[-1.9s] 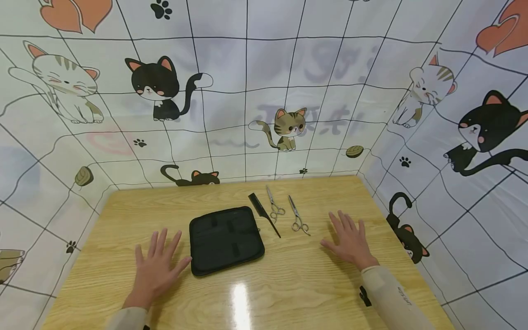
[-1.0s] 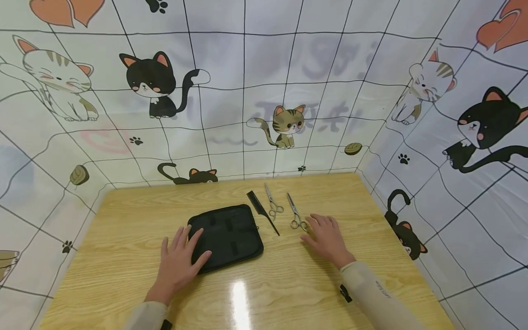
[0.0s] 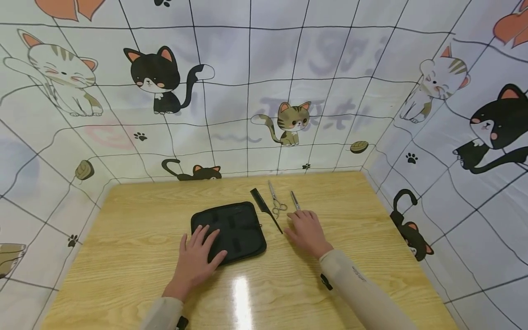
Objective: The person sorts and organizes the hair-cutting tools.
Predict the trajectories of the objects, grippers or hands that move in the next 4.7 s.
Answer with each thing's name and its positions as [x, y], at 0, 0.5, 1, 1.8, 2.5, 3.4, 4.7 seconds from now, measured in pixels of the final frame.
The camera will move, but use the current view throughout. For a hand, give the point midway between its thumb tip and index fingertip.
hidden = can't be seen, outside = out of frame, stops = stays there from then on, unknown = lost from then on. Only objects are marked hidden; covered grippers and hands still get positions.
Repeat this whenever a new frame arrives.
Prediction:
silver thinning scissors: [296, 204] [295, 202] [296, 206] [296, 207] [296, 211] [295, 214] [292, 214]
right hand: [289, 223] [292, 213] [303, 213] [303, 216] [306, 220] [306, 223] [301, 217]

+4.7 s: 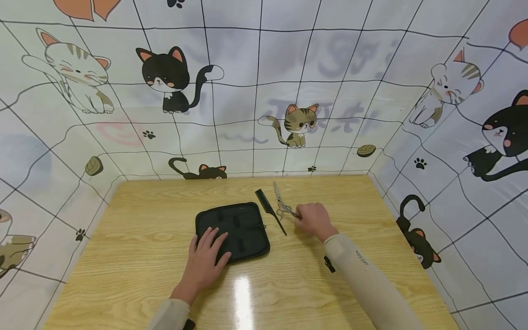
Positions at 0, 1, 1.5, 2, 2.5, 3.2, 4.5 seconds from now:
silver thinning scissors: [297, 216] [278, 219] [267, 222] [259, 218] [255, 221] [249, 220] [225, 215]
left hand: [231, 244] [243, 238] [261, 229] [262, 226] [258, 225] [256, 224] [226, 219]
right hand: [306, 220] [284, 219] [270, 221] [262, 220] [258, 222] [254, 222] [261, 233]

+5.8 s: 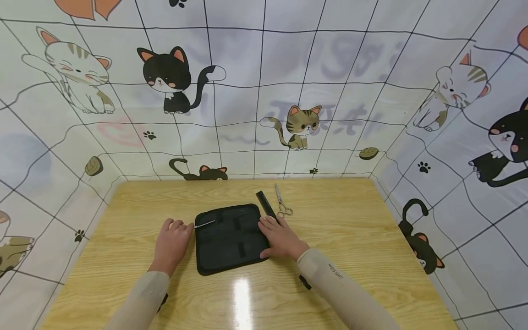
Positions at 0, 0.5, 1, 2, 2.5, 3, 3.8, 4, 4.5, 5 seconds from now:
silver thinning scissors: [197, 226] [201, 227] [206, 224] [213, 221] stops
left hand: [190, 229] [196, 229] [201, 227] [208, 222] [213, 222] [215, 221] [205, 225] stops

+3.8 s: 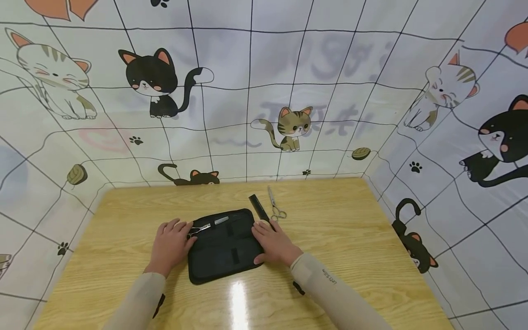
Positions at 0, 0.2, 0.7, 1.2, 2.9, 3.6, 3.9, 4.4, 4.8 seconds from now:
silver thinning scissors: [207, 226] [207, 226] [207, 226] [208, 225] [212, 224] [216, 223] stops
left hand: [196, 232] [196, 233] [194, 232] [196, 231] [201, 231] [206, 229] stops

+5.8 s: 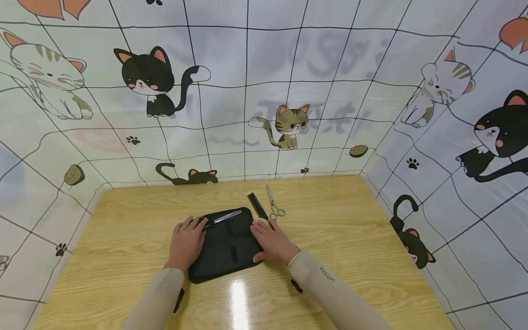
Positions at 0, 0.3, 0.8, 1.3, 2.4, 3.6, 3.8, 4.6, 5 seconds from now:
left hand: [209, 226] [208, 226] [208, 225] [199, 227] [190, 234] [201, 234] stops

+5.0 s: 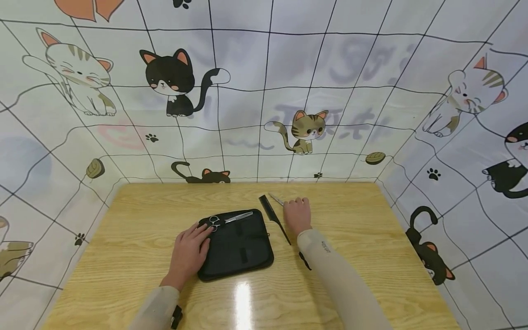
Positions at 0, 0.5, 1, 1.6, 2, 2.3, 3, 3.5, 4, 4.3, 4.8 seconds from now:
silver hair-cutting scissors: [283, 204] [282, 208] [283, 209] [286, 198] [287, 201] [283, 203] [276, 208] [270, 213] [262, 218] [257, 221] [255, 223]
right hand: [292, 211] [292, 215] [294, 212] [291, 201] [290, 200] [286, 202] [278, 207] [272, 214] [264, 219] [261, 221] [259, 224]

